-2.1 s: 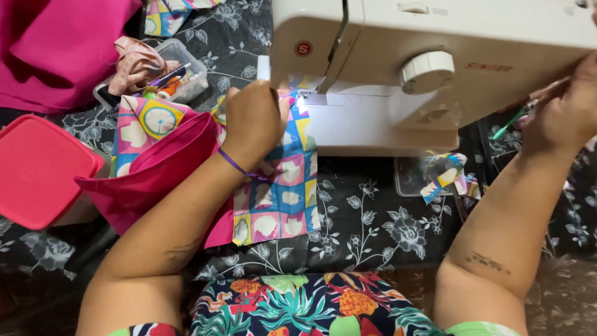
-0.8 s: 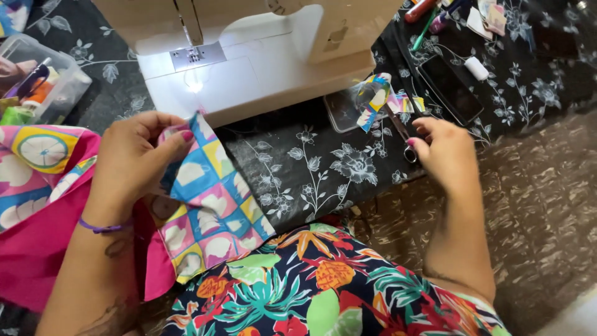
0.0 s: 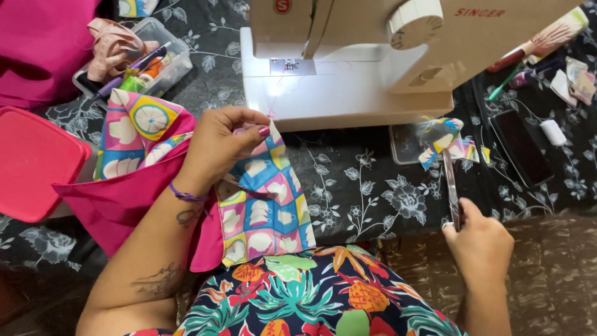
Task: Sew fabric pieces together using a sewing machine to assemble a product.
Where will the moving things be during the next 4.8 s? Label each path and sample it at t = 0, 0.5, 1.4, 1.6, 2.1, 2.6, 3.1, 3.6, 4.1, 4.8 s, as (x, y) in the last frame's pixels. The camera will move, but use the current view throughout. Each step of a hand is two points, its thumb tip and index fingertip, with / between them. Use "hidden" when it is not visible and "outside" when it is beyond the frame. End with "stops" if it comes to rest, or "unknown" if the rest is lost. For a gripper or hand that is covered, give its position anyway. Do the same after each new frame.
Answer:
patchwork-print fabric piece with pink panel: (247, 201) (238, 178) (212, 166) (213, 169) (209, 164) (232, 154) stops
metal scissors: (452, 194) (341, 177) (295, 152) (296, 153) (298, 150) (362, 158) (363, 170) (366, 169) (375, 153) (370, 152)
pink sewing thread: (276, 95) (277, 89) (279, 88) (280, 88) (314, 61) (314, 61) (314, 61) (314, 61) hidden hidden
left hand: (268, 130)/(269, 125) (267, 125)/(259, 117) (275, 129)/(261, 119) (277, 130)/(263, 119) (271, 124)/(257, 114) (271, 52)/(248, 14) outside (217, 13)/(218, 18) (300, 144)/(299, 82) (277, 118)/(277, 87)
right hand: (449, 227)/(460, 205) (346, 237)/(341, 199) (296, 182)/(299, 175) (297, 181)/(299, 176) (297, 181)/(301, 170) (359, 195)/(368, 166) (362, 205)/(367, 174) (376, 201)/(386, 176) (390, 191)/(395, 164) (274, 138)/(279, 69)

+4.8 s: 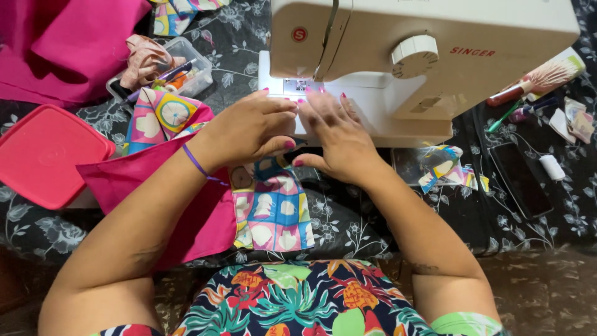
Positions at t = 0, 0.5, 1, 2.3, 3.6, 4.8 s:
patchwork-print fabric piece with pink panel: (254, 194) (254, 194) (254, 194) (245, 194) (265, 185) (266, 193)
left hand: (294, 147)/(296, 119) (311, 133)/(303, 96) (304, 133)/(298, 92) (264, 126)/(278, 98) (293, 115)/(296, 112) (314, 138)/(318, 116)
right hand: (290, 165)/(299, 103) (367, 172)/(384, 146) (424, 174)/(443, 167) (250, 163)/(260, 117) (326, 109)/(328, 116) (322, 100)/(331, 108)

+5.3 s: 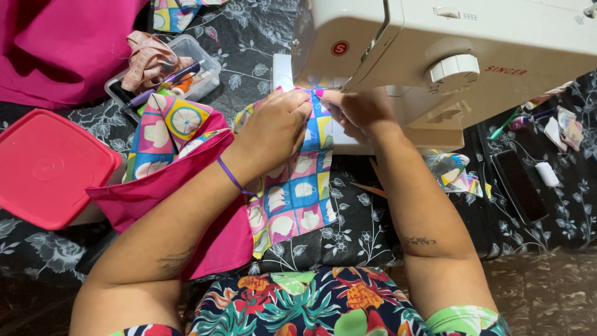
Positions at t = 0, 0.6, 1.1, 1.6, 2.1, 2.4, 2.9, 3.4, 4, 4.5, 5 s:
patchwork-print fabric piece with pink panel: (275, 189) (281, 195) (282, 198) (280, 200) (279, 199) (278, 199) (278, 201) (275, 195) (288, 178) stops
left hand: (306, 127)/(310, 110) (307, 127)/(309, 112) (313, 128)/(316, 107) (314, 127)/(319, 103) (311, 130)/(318, 100) (313, 130)/(318, 103) (317, 134)/(314, 114) (316, 124)/(313, 119) (310, 102)/(297, 103) (301, 96)/(289, 100) (303, 94)/(289, 98)
right hand: (323, 104)/(332, 117) (333, 100)/(338, 107) (335, 97)/(338, 103) (331, 103)/(333, 103) (327, 103)/(330, 96) (329, 101)/(331, 99) (325, 104)/(330, 99) (322, 126)/(319, 120) (335, 100)/(335, 109) (335, 97)/(356, 117) (340, 98)/(361, 111)

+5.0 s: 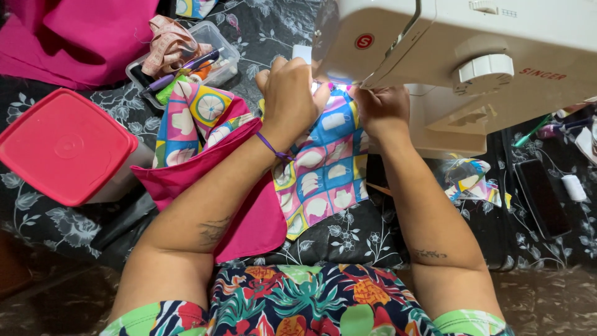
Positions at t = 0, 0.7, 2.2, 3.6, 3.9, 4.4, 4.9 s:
left hand: (321, 87)/(306, 90) (330, 111)/(323, 102) (320, 138)/(329, 108) (325, 139)/(331, 102) (325, 138)/(332, 101) (329, 137)/(333, 100) (330, 135)/(330, 99)
right hand: (358, 94)/(379, 107) (361, 96)/(361, 106) (375, 88)/(372, 85) (338, 161)/(346, 163) (335, 161)/(343, 163) (333, 156)/(343, 162) (330, 153)/(341, 160)

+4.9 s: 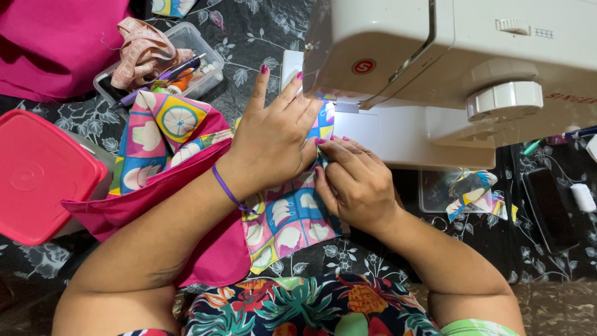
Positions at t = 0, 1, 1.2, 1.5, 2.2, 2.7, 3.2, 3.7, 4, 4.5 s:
patchwork-print fabric piece with pink panel: (275, 201) (259, 195) (242, 195) (229, 199) outside stops
pink sewing thread: hidden hidden hidden hidden (336, 172) (294, 151) (313, 106) (333, 22) outside (339, 96)
left hand: (319, 142)/(319, 102) (258, 10)/(256, 8) outside outside (306, 222)/(321, 217) (290, 106)/(313, 93) (259, 98)/(272, 88) outside (235, 33)/(253, 15) (277, 240)/(303, 223)
right hand: (317, 165)/(329, 172) (309, 160)/(318, 163) (294, 147)/(304, 149) (278, 135)/(284, 130) (362, 133)/(329, 107) (278, 219)/(282, 234) (449, 192)/(460, 180) outside/(586, 44) outside/(588, 59) outside

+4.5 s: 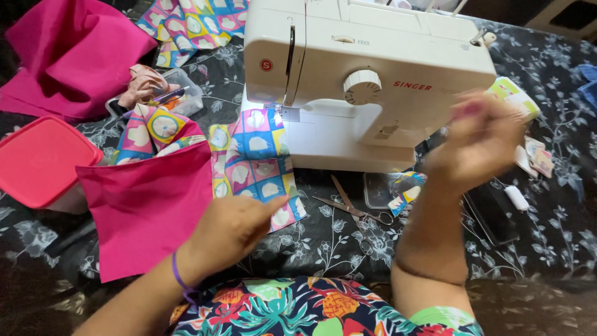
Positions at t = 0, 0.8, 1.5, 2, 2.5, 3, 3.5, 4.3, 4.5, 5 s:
pink sewing thread: (300, 103) (328, 93) (337, 88) (338, 86) (341, 86) (343, 88) (324, 119) (323, 175) (326, 180) (331, 184)
left hand: (268, 218)/(286, 198) (266, 137)/(271, 134) (284, 135)/(291, 130) (268, 122)/(275, 120) (289, 136)/(291, 134) (280, 128)/(289, 125) (288, 160)/(293, 158) (284, 208)/(295, 201) (280, 205)/(292, 197) (282, 203)/(295, 198)
right hand: (480, 109)/(467, 108) (328, 105)/(331, 110) (342, 110)/(344, 101) (340, 106)/(340, 98) (342, 106)/(332, 103) (347, 104)/(342, 103) (312, 137)/(305, 131) (322, 223)/(319, 220) (326, 230)/(322, 230) (332, 238)/(328, 236)

